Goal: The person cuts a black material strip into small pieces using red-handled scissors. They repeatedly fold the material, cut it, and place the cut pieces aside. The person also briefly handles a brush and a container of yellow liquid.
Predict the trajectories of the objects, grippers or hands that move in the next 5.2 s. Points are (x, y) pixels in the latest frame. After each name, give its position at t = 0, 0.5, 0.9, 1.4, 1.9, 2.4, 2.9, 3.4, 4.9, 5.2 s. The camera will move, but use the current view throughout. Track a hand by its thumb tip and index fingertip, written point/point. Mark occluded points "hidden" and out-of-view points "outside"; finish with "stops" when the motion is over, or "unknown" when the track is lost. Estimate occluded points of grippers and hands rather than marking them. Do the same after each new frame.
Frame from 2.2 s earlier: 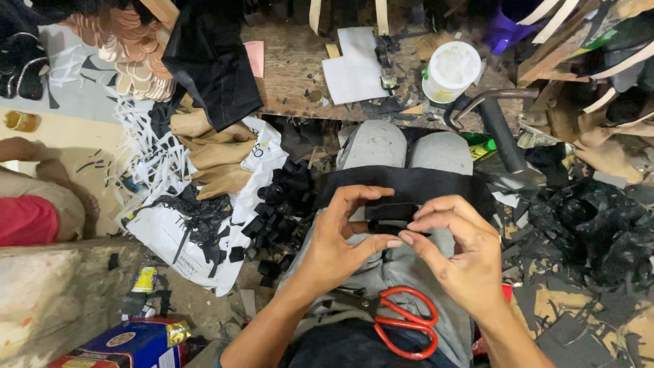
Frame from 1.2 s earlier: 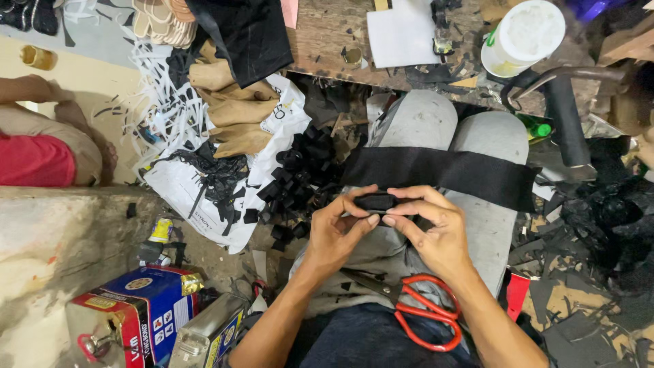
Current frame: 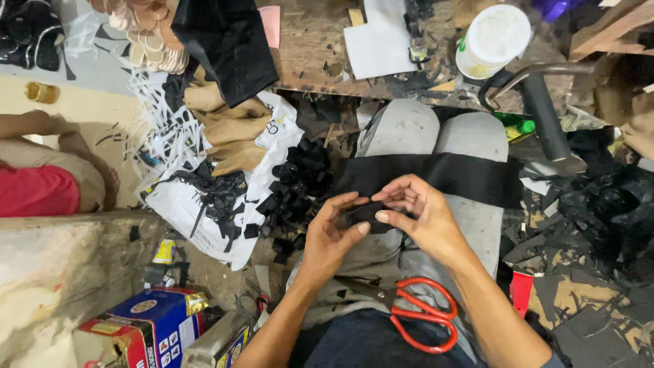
small black fabric-covered piece: (368, 217) (383, 216) (392, 205) (379, 177) (383, 200) (378, 203) (380, 192) (305, 160) (351, 188) (353, 193)
red-handled scissors: (403, 306) (403, 306) (403, 306) (403, 306) (403, 306) (403, 306) (403, 306) (421, 295) (420, 238) (411, 235)
left hand: (367, 229)/(358, 196) (374, 223)/(378, 190) (389, 220)/(388, 192) (344, 175)/(364, 158) (372, 201)/(380, 174) (368, 194)/(383, 178) (342, 188)/(360, 162) (271, 164)/(300, 137) (321, 188)/(348, 169) (343, 205)/(349, 172)
right hand: (379, 216)/(385, 192) (411, 225)/(411, 208) (399, 214)/(400, 185) (434, 173)/(414, 163) (440, 182)/(435, 170) (454, 166)/(442, 158) (414, 212)/(427, 198) (436, 285)/(442, 293) (396, 267)/(411, 222) (387, 265)/(412, 200)

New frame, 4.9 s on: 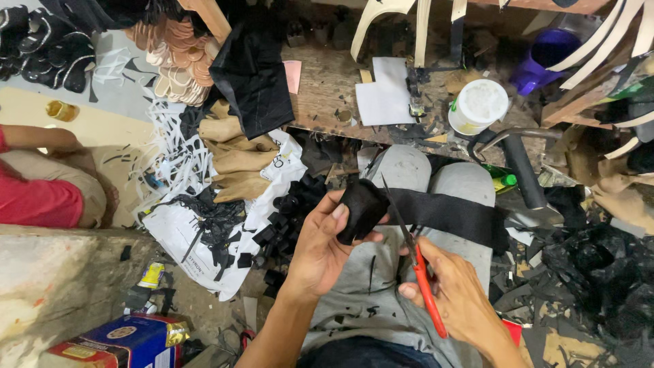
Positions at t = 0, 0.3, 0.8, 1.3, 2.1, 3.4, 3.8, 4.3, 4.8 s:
small black fabric-covered piece: (362, 210) (363, 214) (348, 199) (355, 204) (390, 229) (367, 202) (343, 189) (348, 196) (354, 204)
red-handled scissors: (417, 261) (409, 257) (416, 257) (405, 261) (483, 195) (411, 252) (423, 242) (421, 242) (417, 247)
left hand: (338, 207)/(359, 194) (355, 222)/(360, 197) (353, 214)/(335, 182) (368, 228)/(341, 189) (393, 258)/(381, 220) (375, 226)/(363, 195) (337, 201)/(338, 166) (319, 201)/(341, 177) (372, 232)/(342, 191)
right hand: (395, 286)/(409, 248) (387, 284)/(411, 228) (397, 281)/(413, 260) (401, 279)/(400, 262) (421, 227)/(450, 218) (395, 273)/(407, 257) (416, 260)/(417, 267) (406, 264)/(413, 261) (410, 266)/(404, 250)

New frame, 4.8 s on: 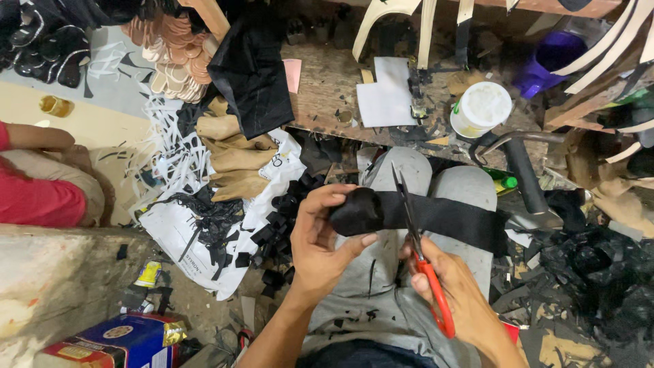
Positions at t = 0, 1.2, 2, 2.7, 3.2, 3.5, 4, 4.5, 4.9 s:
small black fabric-covered piece: (357, 212) (362, 221) (367, 215) (354, 209) (351, 204) (360, 212) (360, 213) (347, 202) (354, 211)
red-handled scissors: (421, 258) (477, 230) (486, 225) (412, 269) (412, 271) (412, 269) (410, 264) (401, 266) (402, 262)
left hand: (374, 240)/(344, 199) (360, 235)/(357, 199) (363, 224)/(362, 191) (359, 227)/(349, 191) (347, 214)/(348, 181) (359, 227)/(356, 187) (374, 242)/(362, 189) (327, 206)/(348, 198) (343, 218)/(355, 203)
right hand: (413, 276)/(406, 257) (422, 253)/(440, 238) (421, 249)/(443, 234) (395, 287)/(413, 272) (400, 290)/(413, 287) (397, 287)/(413, 281) (399, 276)/(400, 262) (390, 285)/(407, 294) (389, 279)/(399, 267)

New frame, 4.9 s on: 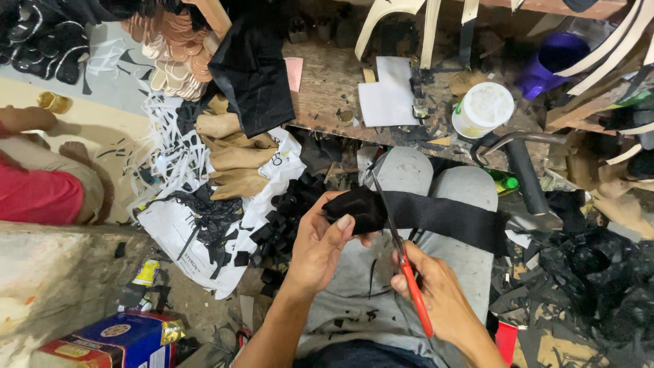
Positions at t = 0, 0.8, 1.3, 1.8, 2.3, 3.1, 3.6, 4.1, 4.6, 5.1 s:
small black fabric-covered piece: (357, 211) (386, 241) (387, 243) (379, 238) (375, 235) (392, 259) (398, 257) (396, 248) (400, 246) (400, 245)
red-handled scissors: (405, 262) (380, 333) stops
left hand: (346, 217)/(357, 202) (380, 259)/(391, 217) (375, 239)/(394, 221) (380, 242)/(380, 218) (372, 236)/(373, 215) (384, 252)/(397, 236) (379, 249)/(402, 241) (390, 258)/(390, 226) (409, 273)/(390, 237) (420, 266)/(386, 236)
right hand: (392, 278)/(401, 267) (421, 263)/(439, 225) (444, 238)/(442, 229) (427, 252)/(454, 217) (429, 256)/(457, 218) (424, 245)/(392, 236) (412, 242)/(390, 234) (426, 230)/(391, 223) (433, 237)/(404, 220) (424, 229)/(399, 224)

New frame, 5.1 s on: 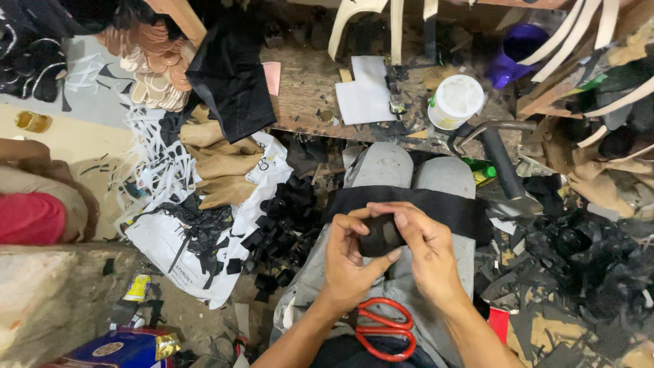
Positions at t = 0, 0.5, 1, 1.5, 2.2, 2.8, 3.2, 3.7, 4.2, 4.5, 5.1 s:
small black fabric-covered piece: (380, 234) (376, 228) (382, 237) (379, 236) (365, 220) (376, 214) (378, 226) (371, 227) (370, 232) (363, 226) (318, 185)
left hand: (400, 253)/(366, 227) (391, 244)/(372, 200) (396, 241)/(383, 213) (391, 243)/(377, 213) (340, 211)/(365, 196) (372, 234)/(361, 204) (358, 225)/(372, 201) (356, 230)/(366, 202) (355, 228)/(373, 212) (344, 223)/(360, 206) (294, 191)/(312, 165)
right hand: (401, 217)/(378, 214) (413, 227)/(386, 216) (397, 225)/(382, 214) (381, 242)/(376, 216) (368, 252)/(383, 203) (391, 235)/(397, 222) (403, 229)/(407, 212) (395, 229)/(394, 213) (392, 226)/(386, 214) (401, 210)/(398, 198) (392, 340)/(380, 309)

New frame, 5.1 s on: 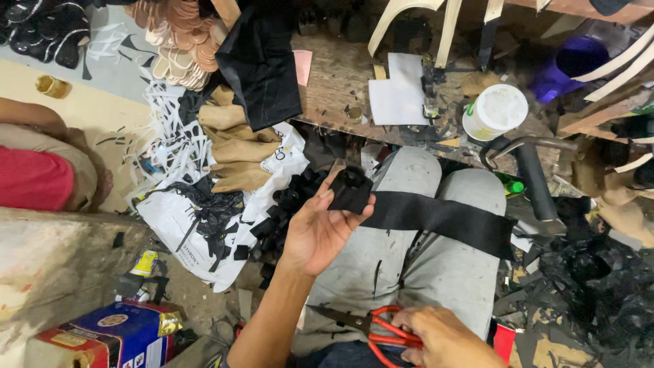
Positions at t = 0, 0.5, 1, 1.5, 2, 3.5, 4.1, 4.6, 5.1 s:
small black fabric-covered piece: (350, 190) (371, 191) (383, 207) (373, 206) (375, 209) (409, 243) (413, 245) (408, 242) (425, 244)
red-handled scissors: (376, 328) (456, 279) (436, 256) (432, 264) (438, 260) (389, 335) stops
left hand: (326, 195)/(345, 167) (346, 194)/(363, 176) (368, 213)/(377, 189) (393, 227)/(355, 194) (397, 233)/(362, 197) (387, 242)/(404, 212) (404, 263)/(396, 229) (427, 259)/(410, 232) (426, 268)/(423, 224)
right hand: (404, 353)/(394, 319) (435, 297)/(454, 292) (406, 279)/(440, 250) (406, 285)/(439, 233) (414, 275)/(427, 264) (461, 236)/(419, 214) (456, 235)/(408, 222) (441, 242)/(412, 211) (455, 232)/(422, 213)

